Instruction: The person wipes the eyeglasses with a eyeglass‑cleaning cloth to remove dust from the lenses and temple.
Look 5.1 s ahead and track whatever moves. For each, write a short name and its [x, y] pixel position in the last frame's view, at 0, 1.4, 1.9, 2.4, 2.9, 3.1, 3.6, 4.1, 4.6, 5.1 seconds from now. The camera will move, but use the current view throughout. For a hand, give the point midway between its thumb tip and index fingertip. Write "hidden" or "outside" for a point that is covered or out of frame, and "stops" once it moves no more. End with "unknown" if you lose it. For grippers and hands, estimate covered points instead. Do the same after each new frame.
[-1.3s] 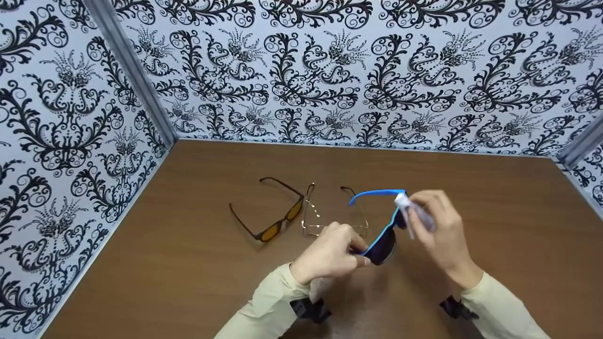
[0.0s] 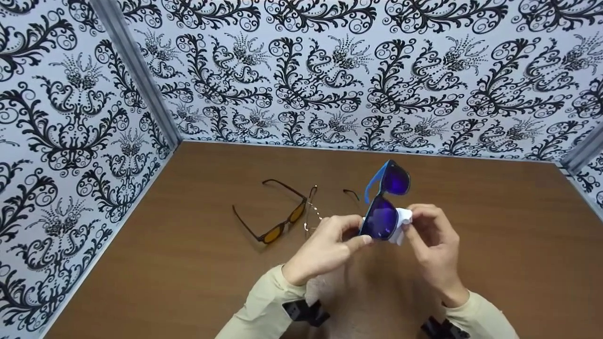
blue-framed sunglasses: [385, 198] [386, 197] [388, 200] [388, 207] [390, 210] [390, 213] [390, 210] [389, 212] [392, 213] [398, 216]
white cleaning cloth: [401, 224] [377, 210] [372, 210] [359, 220] [356, 222] [359, 225] [360, 222] [376, 221] [368, 227] [364, 229]
left hand: [374, 242] [361, 230] [367, 238] [363, 236] [366, 245] [366, 246] [370, 249] [370, 253] [369, 248] [375, 250]
right hand: [409, 222] [383, 212] [377, 214] [364, 225] [367, 225] [367, 229] [369, 225] [383, 224] [375, 231] [374, 233]

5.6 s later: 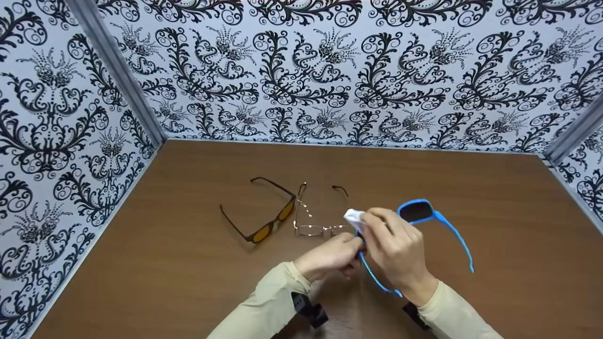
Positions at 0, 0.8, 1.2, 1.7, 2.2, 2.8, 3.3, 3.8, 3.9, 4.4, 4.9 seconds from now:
blue-framed sunglasses: [396, 217] [377, 213] [380, 216] [380, 212] [381, 211] [379, 213] [379, 213] [380, 213] [380, 214] [381, 210] [378, 202]
white cleaning cloth: [354, 218] [382, 225] [392, 215] [394, 201] [387, 198] [391, 198] [398, 203] [388, 208] [392, 204] [388, 199] [398, 193]
left hand: [365, 251] [349, 247] [356, 249] [357, 244] [361, 247] [360, 246] [360, 248] [361, 247] [362, 248] [365, 247] [363, 240]
right hand: [367, 222] [392, 223] [402, 210] [402, 204] [400, 201] [403, 200] [409, 200] [398, 207] [403, 204] [399, 202] [407, 196]

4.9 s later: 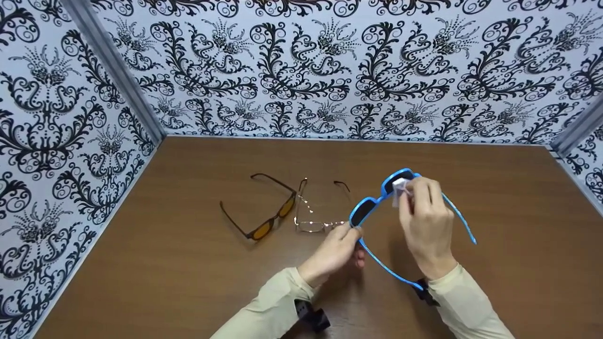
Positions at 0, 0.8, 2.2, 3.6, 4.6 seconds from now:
blue-framed sunglasses: [380, 198] [362, 197] [347, 190] [359, 202] [359, 205]
white cleaning cloth: [400, 188] [389, 220] [416, 231] [412, 227] [411, 235]
left hand: [365, 237] [347, 232] [330, 226] [340, 235] [337, 238]
right hand: [410, 192] [402, 211] [429, 220] [420, 217] [416, 223]

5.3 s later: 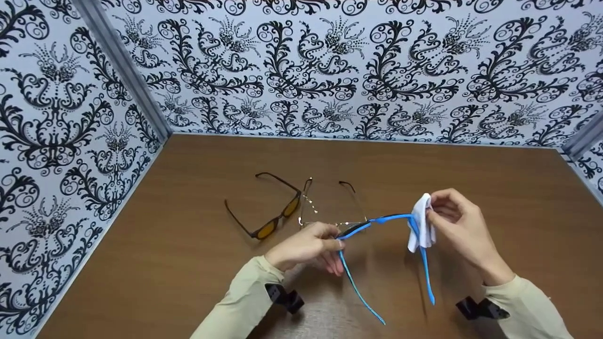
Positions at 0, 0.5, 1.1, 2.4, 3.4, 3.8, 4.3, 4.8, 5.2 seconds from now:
blue-framed sunglasses: [374, 221] [369, 219] [367, 207] [366, 208] [353, 192] [352, 187] [362, 190] [375, 196] [383, 201]
white cleaning cloth: [422, 223] [437, 213] [411, 225] [400, 224] [403, 244] [396, 256] [381, 265] [366, 245] [371, 234]
left hand: [347, 252] [344, 249] [345, 239] [343, 240] [334, 224] [335, 220] [346, 223] [360, 227] [367, 231]
right hand: [430, 210] [452, 197] [425, 214] [411, 211] [413, 232] [407, 244] [390, 257] [377, 240] [378, 231]

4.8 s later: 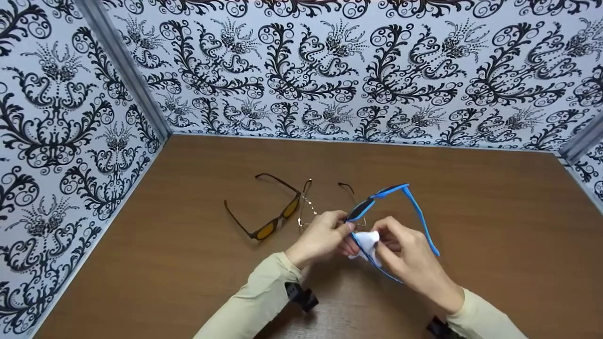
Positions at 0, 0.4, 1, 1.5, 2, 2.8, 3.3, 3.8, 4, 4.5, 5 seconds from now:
blue-framed sunglasses: [374, 198] [382, 203] [370, 200] [380, 206] [390, 206] [376, 199] stops
white cleaning cloth: [366, 246] [370, 236] [379, 281] [370, 264] [374, 234] [391, 278] [390, 270] [376, 273] [368, 262] [361, 248] [360, 252]
left hand: [359, 229] [366, 232] [348, 227] [357, 233] [368, 237] [356, 227] [356, 226] [358, 227] stops
right hand: [376, 241] [377, 232] [387, 271] [375, 252] [380, 229] [398, 265] [404, 257] [383, 259] [374, 249] [373, 239] [379, 246]

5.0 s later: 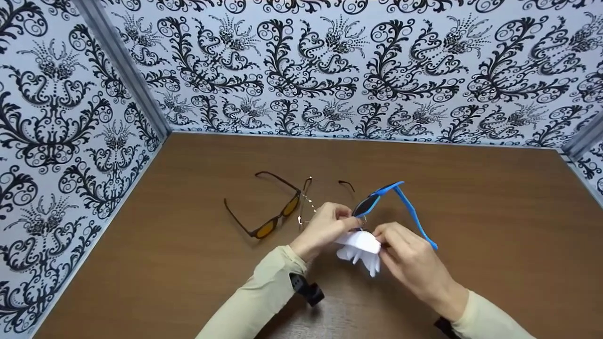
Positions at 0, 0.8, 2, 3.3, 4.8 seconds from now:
blue-framed sunglasses: [378, 194] [369, 192] [367, 190] [410, 168] [409, 232]
white cleaning cloth: [361, 250] [380, 269] [384, 264] [444, 230] [428, 241]
left hand: [359, 230] [354, 226] [355, 226] [382, 189] [391, 224]
right hand: [379, 245] [394, 256] [401, 255] [466, 227] [449, 239]

